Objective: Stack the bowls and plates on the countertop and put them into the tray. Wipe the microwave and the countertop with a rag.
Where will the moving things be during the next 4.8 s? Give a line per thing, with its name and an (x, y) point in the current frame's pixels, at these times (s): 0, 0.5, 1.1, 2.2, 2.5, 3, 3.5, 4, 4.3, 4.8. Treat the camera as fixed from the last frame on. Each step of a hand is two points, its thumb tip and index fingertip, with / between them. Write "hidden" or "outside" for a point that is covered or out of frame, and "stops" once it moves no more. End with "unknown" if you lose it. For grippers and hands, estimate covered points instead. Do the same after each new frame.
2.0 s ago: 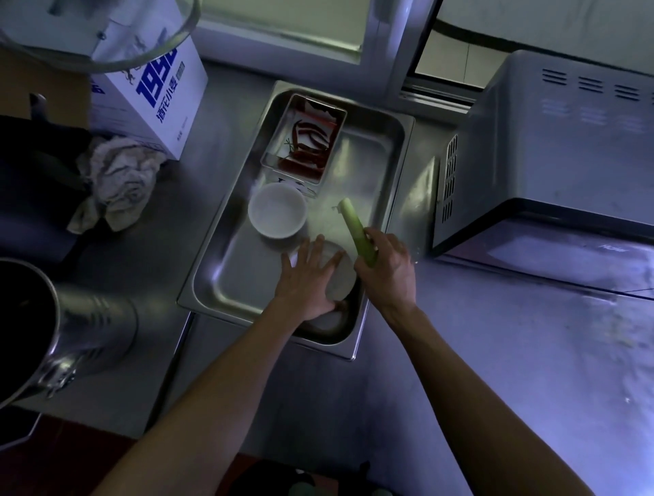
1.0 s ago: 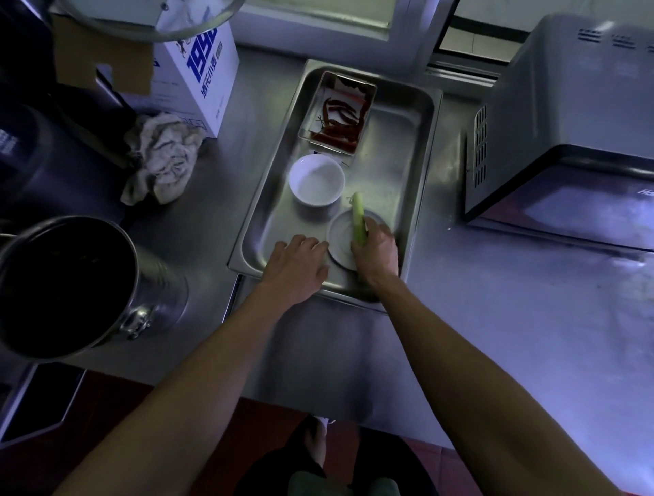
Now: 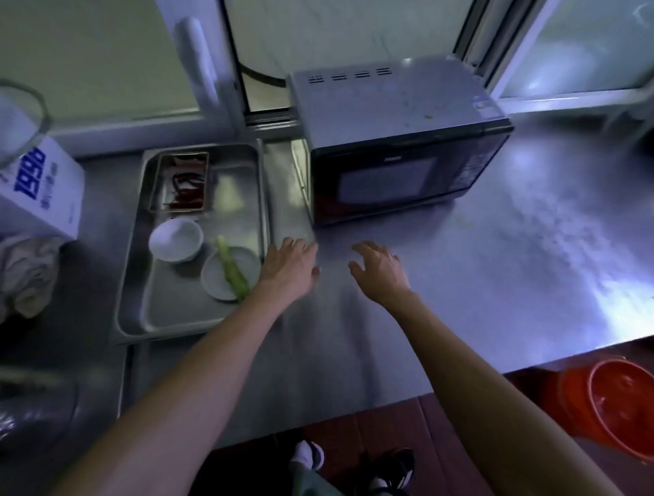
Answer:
left hand: (318, 267)/(311, 249) (515, 290)/(504, 266) outside outside outside outside outside outside outside outside
right hand: (353, 263)/(356, 251) (548, 289)/(547, 270) outside outside outside outside outside outside outside outside

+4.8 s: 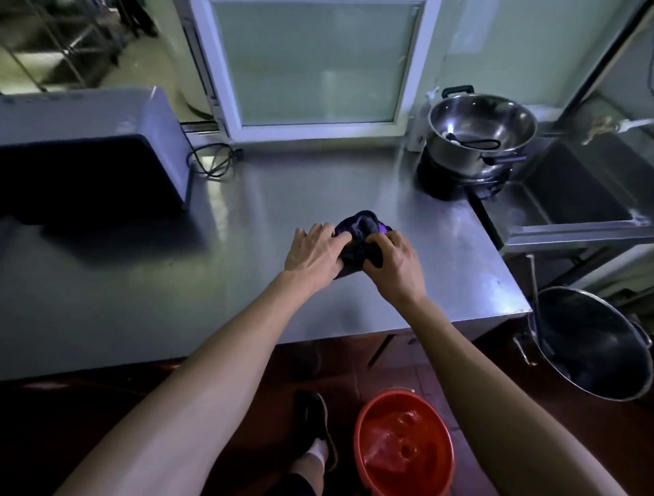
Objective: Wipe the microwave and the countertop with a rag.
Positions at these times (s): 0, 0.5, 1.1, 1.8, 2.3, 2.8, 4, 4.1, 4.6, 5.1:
dark gray and purple rag: (361, 239) (213, 219) (91, 184) (100, 116) (105, 123) (87, 123) (74, 126) (93, 125) (119, 121) (64, 114)
left hand: (337, 254)/(343, 239) (187, 239)/(189, 222) (56, 200)/(61, 187) (75, 130)/(79, 118) (67, 112)/(75, 107) (18, 127)/(23, 120) outside/(1, 131) (12, 136)/(22, 133) (36, 134)/(46, 133) outside
right hand: (370, 263)/(372, 245) (222, 239)/(223, 220) (97, 199)/(97, 181) (111, 130)/(108, 116) (86, 124)/(107, 111) (45, 129)/(73, 109) (34, 131)/(61, 111) (54, 131)/(81, 112) (80, 124)/(107, 106) (20, 119)/(49, 101)

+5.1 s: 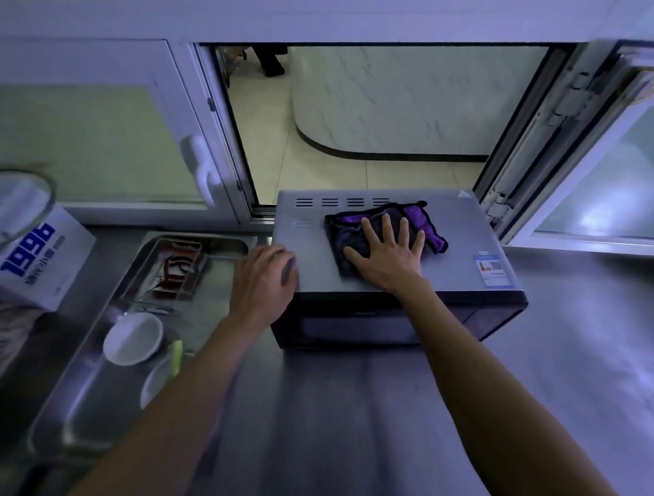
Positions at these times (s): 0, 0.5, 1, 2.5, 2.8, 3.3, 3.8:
dark gray and purple rag: (382, 234) (304, 244) (328, 248) (461, 229) (448, 208) (403, 203) (434, 254)
left hand: (290, 268)/(287, 260) (236, 263)/(242, 248) (270, 261)/(277, 237) (406, 247)/(400, 241) (398, 243)/(393, 239) (345, 246)/(344, 241) (380, 273)/(378, 269)
right hand: (347, 247)/(366, 216) (262, 269)/(285, 228) (298, 268)/(314, 230) (446, 241)/(462, 212) (426, 216)/(441, 191) (373, 214)/(389, 189) (402, 267)/(421, 234)

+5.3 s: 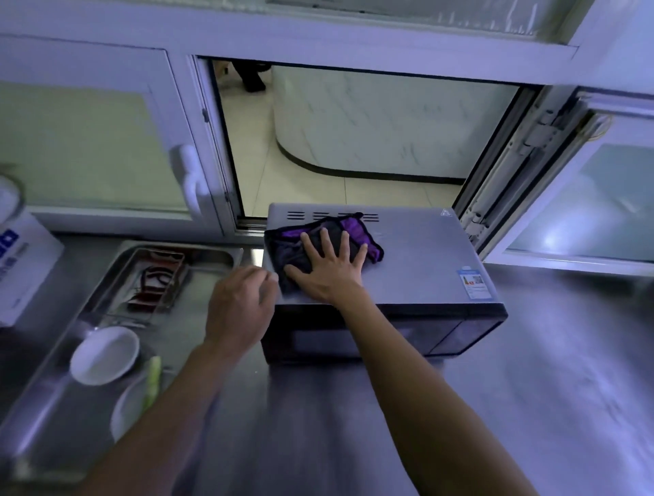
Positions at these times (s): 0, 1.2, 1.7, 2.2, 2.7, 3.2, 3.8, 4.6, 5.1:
dark gray and purple rag: (320, 248) (457, 316) (376, 317) (298, 331) (375, 327) (472, 325) (328, 349) (409, 344) (474, 342)
left hand: (268, 274)/(265, 289) (376, 354)/(371, 333) (279, 333)/(285, 298) (250, 320)/(259, 288) (331, 323)/(333, 297) (406, 326)/(404, 301) (299, 327)/(306, 301) (354, 348)/(358, 321) (409, 355)/(416, 334)
right hand: (287, 267)/(305, 232) (427, 326)/(444, 297) (330, 320)/(368, 304) (251, 329)/(303, 325) (344, 323)/(388, 325) (452, 316)/(483, 327) (304, 330)/(334, 341) (397, 334)/(421, 346) (460, 341)/(475, 343)

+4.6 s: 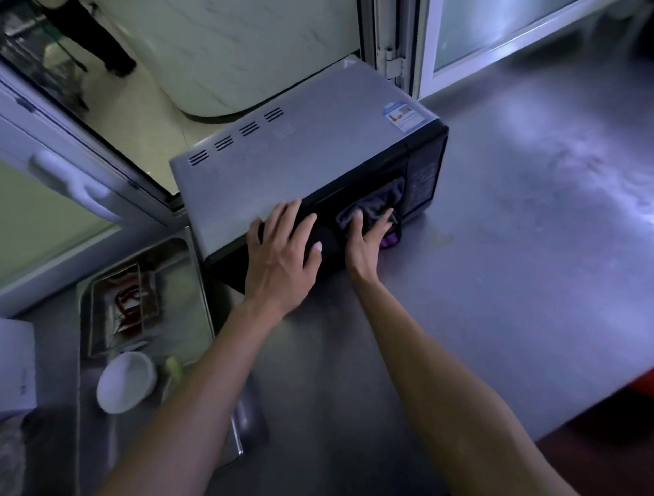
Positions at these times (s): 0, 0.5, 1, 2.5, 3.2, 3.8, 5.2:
dark gray and purple rag: (374, 214) (433, 175) (406, 216) (283, 324) (338, 293) (425, 237) (315, 309)
left hand: (314, 244)/(307, 218) (371, 221)/(368, 198) (355, 283)/(353, 263) (278, 356)/(263, 332) (328, 318)/(314, 294) (416, 259)/(403, 237) (310, 337)/(298, 316)
right hand: (356, 210)/(388, 209) (419, 182)/(436, 176) (397, 223)/(406, 220) (289, 339)/(281, 314) (340, 300)/(332, 277) (431, 243)/(423, 222) (321, 323)/(313, 296)

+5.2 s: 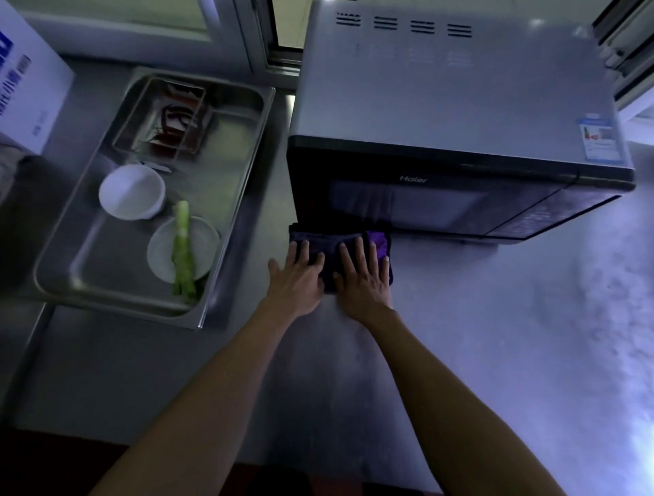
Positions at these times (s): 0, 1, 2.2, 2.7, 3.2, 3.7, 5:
dark gray and purple rag: (339, 257) (519, 277) (357, 333) (500, 447) (652, 484) outside outside
left hand: (318, 277)/(319, 251) (494, 300)/(493, 270) (338, 365)/(335, 338) (472, 464)/(481, 444) (631, 494)/(652, 464) outside outside
right hand: (336, 273)/(345, 243) (518, 293)/(526, 265) (359, 359)/(365, 322) (506, 473)/(499, 440) outside outside outside

